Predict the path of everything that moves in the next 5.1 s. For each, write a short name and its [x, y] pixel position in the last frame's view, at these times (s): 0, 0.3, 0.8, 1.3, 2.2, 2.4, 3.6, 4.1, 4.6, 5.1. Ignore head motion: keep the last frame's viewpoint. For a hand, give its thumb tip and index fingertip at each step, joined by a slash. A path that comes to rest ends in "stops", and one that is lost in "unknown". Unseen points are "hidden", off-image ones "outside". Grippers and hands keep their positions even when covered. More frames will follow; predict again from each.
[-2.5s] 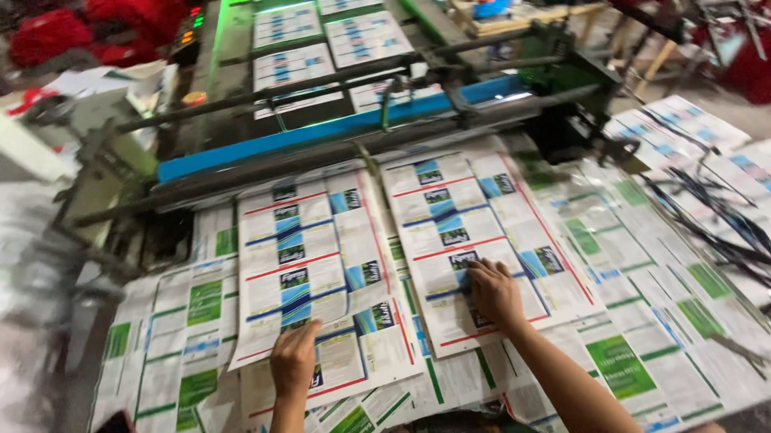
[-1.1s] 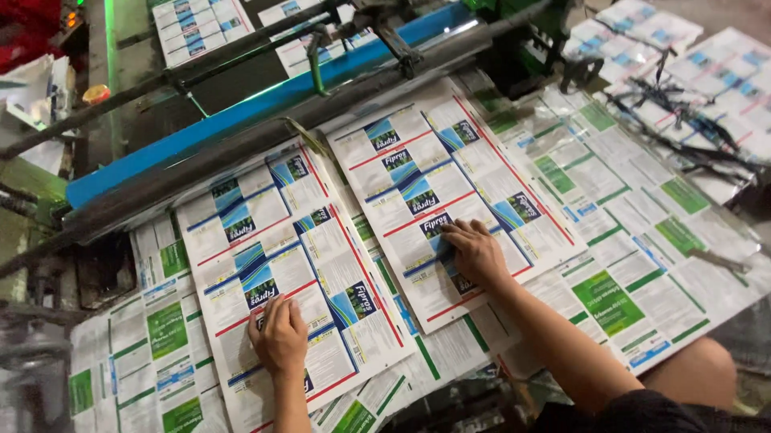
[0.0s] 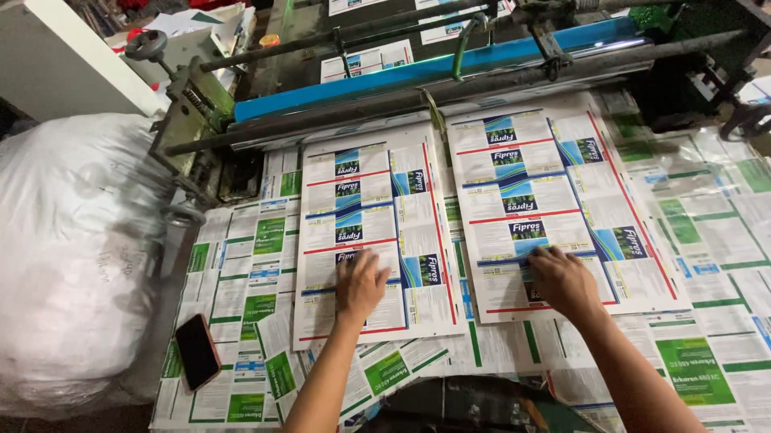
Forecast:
printed Fipros label sheet: [554, 210] [554, 210] [548, 204] [535, 198] [539, 164] [541, 158] [468, 31] stops
printed Fipros label sheet: [376, 235] [376, 235] [376, 235] [376, 235] [376, 235] [376, 235] [355, 205] [362, 185] [357, 59] [357, 59]
left hand: [386, 268]/[377, 262] [400, 331]/[383, 298] [391, 331]/[384, 312] [389, 331]/[382, 313] [392, 337]/[384, 321] [392, 340]/[385, 324] [369, 298]/[376, 292] [368, 283]/[376, 266] [398, 340]/[387, 310] [389, 338]/[385, 318]
right hand: [537, 272]/[533, 257] [543, 320]/[541, 291] [569, 299]/[554, 297] [571, 312]/[548, 296] [539, 254]/[525, 239] [539, 252]/[528, 234] [539, 242]/[533, 236] [534, 246]/[531, 238] [540, 246]/[537, 236] [547, 325]/[537, 278]

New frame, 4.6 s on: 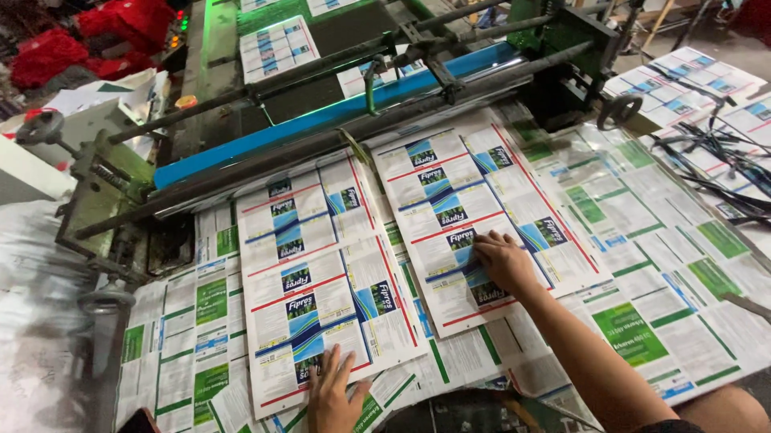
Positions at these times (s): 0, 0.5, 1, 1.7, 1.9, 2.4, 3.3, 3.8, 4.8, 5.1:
printed Fipros label sheet: [482, 223] [482, 223] [479, 213] [472, 219] [461, 204] [461, 189] [378, 80] stops
printed Fipros label sheet: [331, 319] [331, 319] [331, 319] [331, 319] [331, 319] [331, 319] [294, 269] [312, 263] [315, 229] [283, 114]
left hand: [367, 381]/[351, 353] [358, 381]/[351, 361] [356, 378]/[347, 358] [358, 377]/[347, 356] [358, 376]/[346, 356] [358, 381]/[346, 359] [321, 364]/[330, 353] [334, 352]/[341, 346] [333, 311]/[333, 306] [331, 318]/[332, 313]
right hand: [479, 255]/[474, 247] [501, 328]/[482, 286] [501, 293]/[505, 300] [505, 308]/[487, 302] [494, 295]/[476, 287] [483, 273]/[464, 258] [474, 263]/[471, 256] [475, 257]/[473, 254] [481, 266]/[479, 257] [480, 268]/[478, 259]

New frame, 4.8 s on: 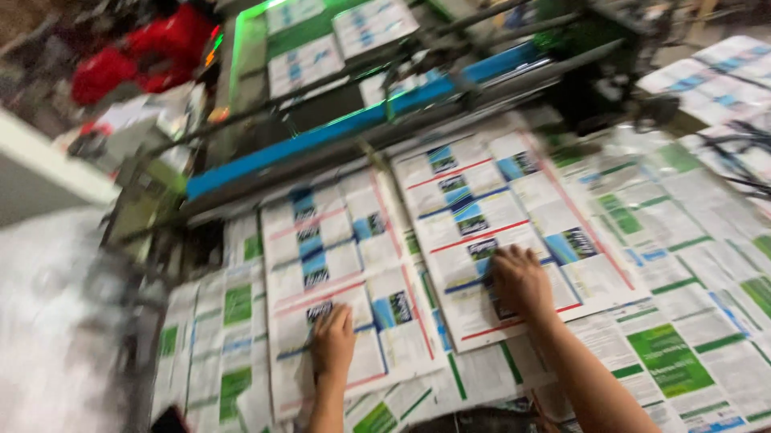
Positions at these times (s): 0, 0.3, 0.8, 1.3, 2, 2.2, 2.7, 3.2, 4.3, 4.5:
printed Fipros label sheet: [331, 235] [299, 122] stops
printed Fipros label sheet: [512, 235] [512, 235] [512, 235] [512, 235] [495, 229] [492, 229] [493, 228] [488, 206] [386, 94] [386, 94]
printed Fipros label sheet: [361, 337] [361, 337] [361, 337] [361, 337] [361, 337] [361, 337] [361, 337] [361, 337] [333, 282] [323, 275]
left hand: [347, 314]/[348, 309] [345, 321]/[346, 316] [367, 372]/[367, 358] [371, 398]/[360, 380] [362, 384]/[359, 388] [362, 385]/[359, 390] [363, 382]/[358, 384] [362, 382]/[359, 383] [353, 381]/[351, 374] [346, 378]/[350, 377]
right hand: [495, 270]/[492, 260] [493, 271]/[490, 263] [499, 288]/[496, 272] [525, 338]/[509, 313] [533, 321]/[517, 307] [528, 312]/[519, 303] [536, 324]/[508, 311] [517, 304]/[494, 279] [508, 269]/[497, 250] [506, 265]/[494, 252]

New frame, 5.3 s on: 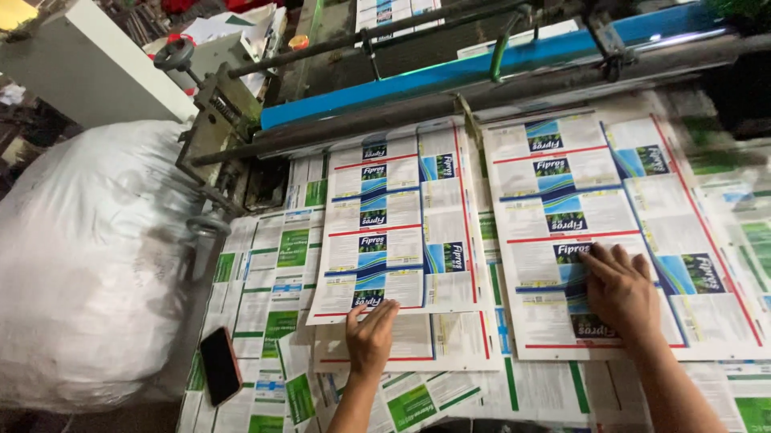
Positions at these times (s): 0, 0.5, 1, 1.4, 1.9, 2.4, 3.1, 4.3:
printed Fipros label sheet: [400, 223] [388, 207] [391, 61] stops
printed Fipros label sheet: [608, 235] [608, 235] [608, 235] [608, 235] [608, 221] [627, 238] [592, 201] [560, 147]
printed Fipros label sheet: [422, 340] [422, 340] [422, 340] [422, 340] [422, 340] [422, 340] [422, 340] [386, 258]
left hand: [383, 313]/[395, 303] [384, 284]/[393, 274] [415, 379]/[403, 342] [411, 370]/[400, 340] [402, 347]/[396, 351] [408, 358]/[395, 347] [411, 363]/[396, 350] [389, 349]/[399, 341]
right hand: [591, 273]/[583, 253] [587, 274]/[578, 254] [589, 313]/[582, 275] [588, 356]/[579, 312] [616, 319]/[606, 314] [619, 362]/[595, 334] [590, 318]/[578, 290] [588, 270]/[588, 264]

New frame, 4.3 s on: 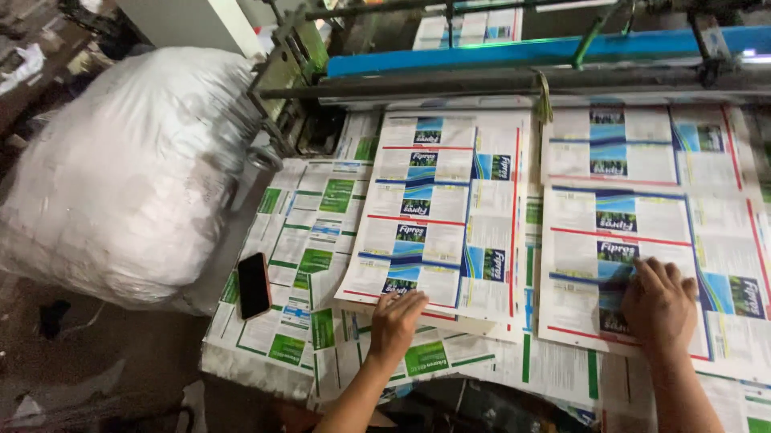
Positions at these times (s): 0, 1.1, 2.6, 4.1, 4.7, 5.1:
printed Fipros label sheet: [436, 216] [480, 24] stops
printed Fipros label sheet: [651, 274] [651, 274] [665, 228] [630, 14] stops
printed Fipros label sheet: hidden [436, 277] [436, 277] [437, 202] [439, 191] [445, 166]
left hand: [414, 306]/[425, 300] [434, 304]/[433, 283] [429, 313]/[426, 310] [426, 284]/[426, 291] [416, 279]/[429, 277] [420, 241]/[435, 238]
right hand: [636, 276]/[638, 270] [636, 285]/[638, 270] [649, 359]/[622, 333] [637, 284]/[628, 265] [634, 280]/[629, 263] [634, 277]/[631, 264]

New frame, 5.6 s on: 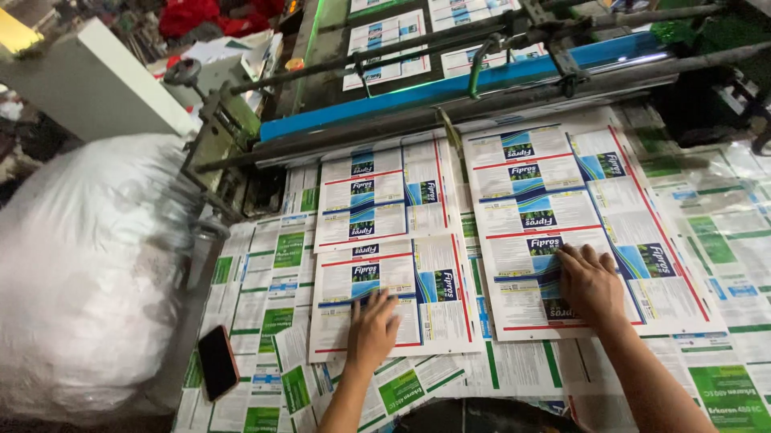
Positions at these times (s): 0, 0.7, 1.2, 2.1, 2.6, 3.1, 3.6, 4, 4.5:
printed Fipros label sheet: [578, 229] [578, 229] [577, 220] [568, 218] [551, 198] [533, 174] [534, 142] stops
printed Fipros label sheet: [395, 298] [395, 298] [395, 298] [395, 298] [395, 298] [395, 298] [392, 244] [388, 238] [388, 238]
left hand: [398, 316]/[394, 297] [408, 358]/[393, 331] [397, 343]/[394, 346] [400, 346]/[392, 343] [398, 344]/[391, 344] [398, 342]/[390, 346] [397, 334]/[391, 337] [376, 326]/[382, 325] [385, 330]/[395, 325]
right hand: [565, 270]/[560, 250] [563, 344]/[560, 304] [570, 320]/[566, 306] [581, 323]/[559, 305] [570, 298]/[548, 279] [552, 275]/[538, 247] [553, 267]/[550, 244] [549, 261]/[548, 245] [554, 271]/[551, 253]

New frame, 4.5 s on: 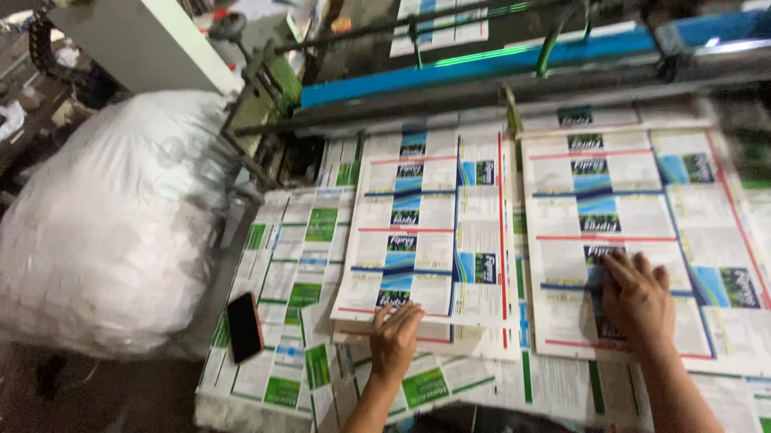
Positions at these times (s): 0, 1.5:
printed Fipros label sheet: [428, 223] [420, 158]
left hand: [409, 313]/[421, 309] [440, 346]/[433, 321]
right hand: [605, 276]/[605, 255] [594, 337]/[582, 322]

